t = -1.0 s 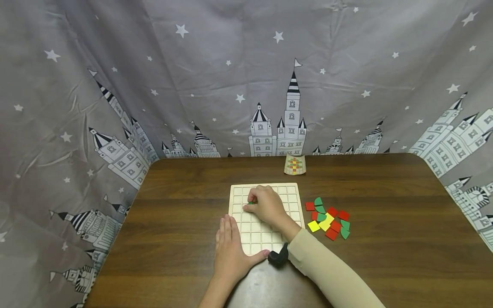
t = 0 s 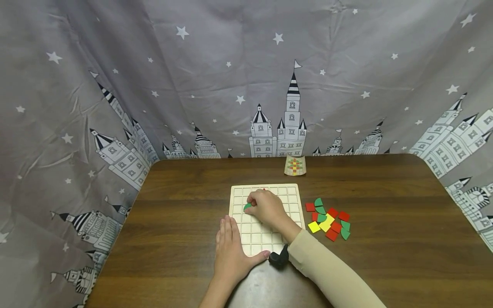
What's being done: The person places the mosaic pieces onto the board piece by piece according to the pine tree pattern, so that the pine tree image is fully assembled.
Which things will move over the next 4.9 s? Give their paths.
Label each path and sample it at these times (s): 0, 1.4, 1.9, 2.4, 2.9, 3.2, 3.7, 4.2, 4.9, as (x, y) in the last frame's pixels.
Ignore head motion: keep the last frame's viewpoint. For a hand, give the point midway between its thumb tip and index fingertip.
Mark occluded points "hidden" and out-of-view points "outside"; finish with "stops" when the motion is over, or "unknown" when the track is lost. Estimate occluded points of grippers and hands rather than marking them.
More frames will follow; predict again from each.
red square tile: (310, 206) (310, 206) (310, 206) (310, 206) (310, 206) (310, 207) (311, 206) (301, 199) (264, 202)
right hand: (237, 208) (238, 209) (246, 207) (283, 202) (297, 207) (297, 208) (296, 207) (286, 200) (250, 202)

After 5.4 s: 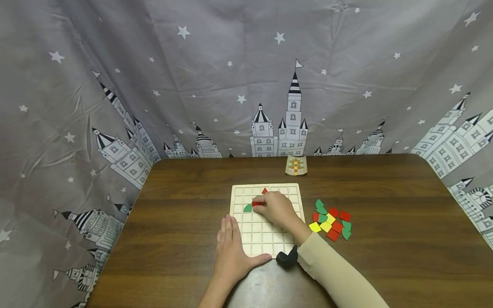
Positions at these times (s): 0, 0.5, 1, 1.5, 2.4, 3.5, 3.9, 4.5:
right hand: (243, 204) (243, 206) (244, 206) (244, 206) (246, 209) (247, 210) (275, 205) (324, 217)

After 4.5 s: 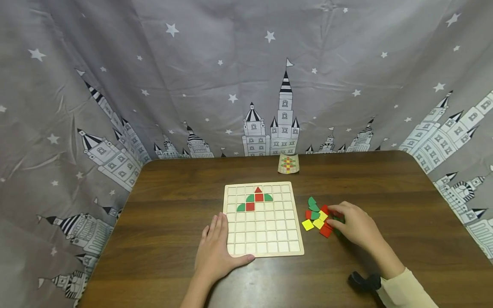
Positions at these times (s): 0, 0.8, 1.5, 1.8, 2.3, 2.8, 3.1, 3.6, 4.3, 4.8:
yellow square tile: (323, 216) (323, 216) (324, 214) (324, 214) (324, 203) (282, 199) (263, 202) (259, 205) stops
right hand: (317, 215) (314, 210) (312, 213) (312, 214) (312, 203) (271, 198) (253, 201) (249, 205) stops

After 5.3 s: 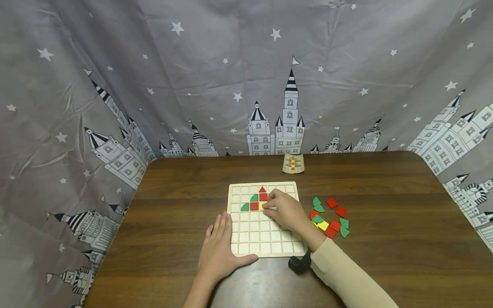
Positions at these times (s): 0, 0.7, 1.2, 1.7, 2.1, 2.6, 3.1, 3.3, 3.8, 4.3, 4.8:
red square tile: (332, 203) (332, 203) (332, 203) (328, 201) (305, 195) (276, 203) stops
right hand: (254, 209) (312, 201) (322, 204) (317, 201) (294, 194) (265, 202) (263, 204) stops

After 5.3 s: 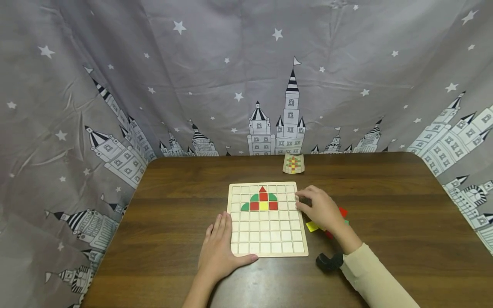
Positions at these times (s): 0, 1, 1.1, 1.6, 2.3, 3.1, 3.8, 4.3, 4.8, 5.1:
green quarter-circle tile: (316, 201) (317, 201) (317, 200) (321, 202) (303, 198) (285, 200) (282, 205) stops
right hand: (285, 199) (309, 198) (307, 197) (307, 202) (288, 199) (269, 201) (270, 205) (271, 206) (272, 208) (276, 209)

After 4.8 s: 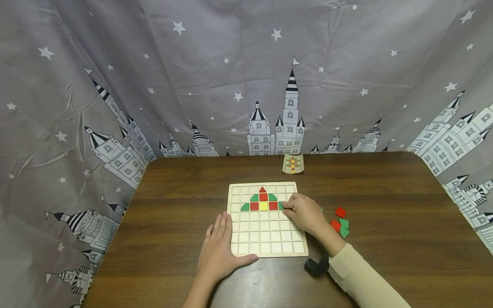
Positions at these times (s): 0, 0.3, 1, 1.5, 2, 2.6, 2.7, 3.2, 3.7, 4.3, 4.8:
green quarter-circle tile: (344, 223) (344, 223) (344, 223) (345, 222) (349, 222) (353, 222) (353, 222) (352, 222) (345, 215) (295, 209) (259, 213)
right hand: (272, 208) (276, 209) (330, 214) (334, 222) (339, 220) (341, 223) (341, 223) (339, 222) (330, 213) (281, 210) (248, 215)

